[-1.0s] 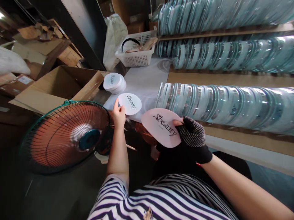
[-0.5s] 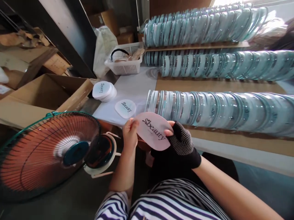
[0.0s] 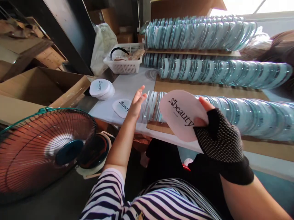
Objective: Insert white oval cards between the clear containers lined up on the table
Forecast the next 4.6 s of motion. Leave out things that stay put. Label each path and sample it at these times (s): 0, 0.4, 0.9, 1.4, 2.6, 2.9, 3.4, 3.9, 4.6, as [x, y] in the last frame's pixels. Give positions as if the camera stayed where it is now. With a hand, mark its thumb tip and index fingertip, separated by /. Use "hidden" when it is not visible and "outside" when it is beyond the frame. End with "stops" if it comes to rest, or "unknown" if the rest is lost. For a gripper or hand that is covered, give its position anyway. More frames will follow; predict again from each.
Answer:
white oval printed card: [183, 115] [154, 111] [152, 110] [152, 110] [160, 115] hidden hidden hidden hidden
left hand: [146, 94]/[145, 88] [147, 96]/[149, 90] [148, 96]/[150, 90] [148, 96]/[149, 90] [154, 101]/[154, 92] [153, 100]/[154, 94] [155, 102]/[156, 95] unknown
right hand: [194, 117]/[197, 98] [156, 109]/[157, 97] [149, 117]/[150, 100] [153, 111]/[153, 108] [162, 108]/[167, 111] [161, 112]/[163, 114] [154, 122]/[155, 121] [151, 123]/[151, 123] [167, 128]/[161, 128]

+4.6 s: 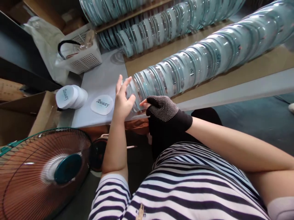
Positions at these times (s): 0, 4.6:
left hand: [131, 96]/[132, 79] [114, 86]/[107, 80]
right hand: [143, 104]/[140, 106] outside

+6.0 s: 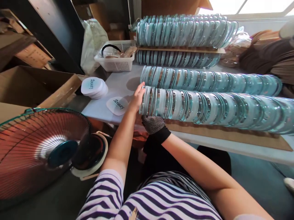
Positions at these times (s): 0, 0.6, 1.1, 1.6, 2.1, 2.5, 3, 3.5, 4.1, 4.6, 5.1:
left hand: [143, 89]/[145, 82] [160, 102]/[157, 92] [158, 101]/[157, 91] [158, 101]/[156, 91] [175, 108]/[176, 95] [173, 108]/[174, 94] [172, 109]/[174, 95] [189, 110]/[192, 96] [187, 110]/[191, 96] [192, 110]/[196, 95] [207, 117]/[210, 100]
right hand: [145, 119]/[143, 118] [162, 87]/[159, 90] [162, 88]/[161, 88] [159, 125]/[158, 124] [176, 88]/[174, 90] [176, 89]/[176, 89] [174, 124]/[171, 123] [192, 90]/[191, 92] [196, 108]/[195, 107] [203, 117]/[200, 118] [203, 92]/[201, 93]

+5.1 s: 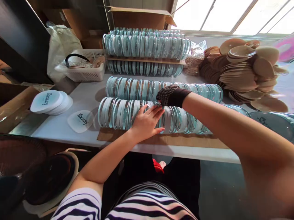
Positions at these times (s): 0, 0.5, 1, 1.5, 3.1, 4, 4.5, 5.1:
left hand: [163, 128]/[164, 112] [161, 128]/[164, 112] [158, 126]/[163, 112] [168, 124]/[170, 108] [185, 124]/[187, 108] [182, 124]/[185, 109] [201, 127]/[202, 110] [199, 126]/[201, 111]
right hand: [162, 103]/[162, 103] [167, 137]/[167, 138] [200, 127]/[197, 120] [207, 100]/[203, 100] [188, 101]/[185, 103] [183, 139]/[181, 137] [202, 104]/[200, 107] [206, 125]/[206, 124]

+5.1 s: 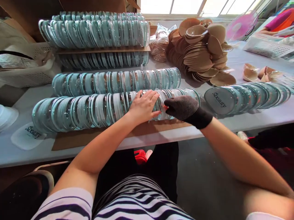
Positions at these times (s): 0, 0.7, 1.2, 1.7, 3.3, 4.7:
left hand: [160, 111]/[160, 95] [172, 108]/[172, 91] [175, 108]/[173, 92] [174, 108]/[172, 92] [189, 109]/[188, 92] [12, 150]/[5, 137]

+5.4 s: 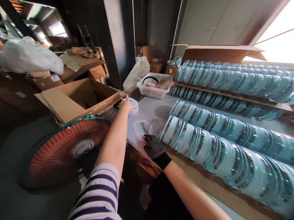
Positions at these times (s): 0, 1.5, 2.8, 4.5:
small bunch of white oval cards: [130, 102] [132, 99] [229, 186] outside
left hand: [137, 107]/[125, 95] [136, 102]/[127, 91] [215, 184]/[216, 168] outside
right hand: [145, 144]/[142, 138] [145, 145]/[142, 144] [232, 186]/[228, 181] outside

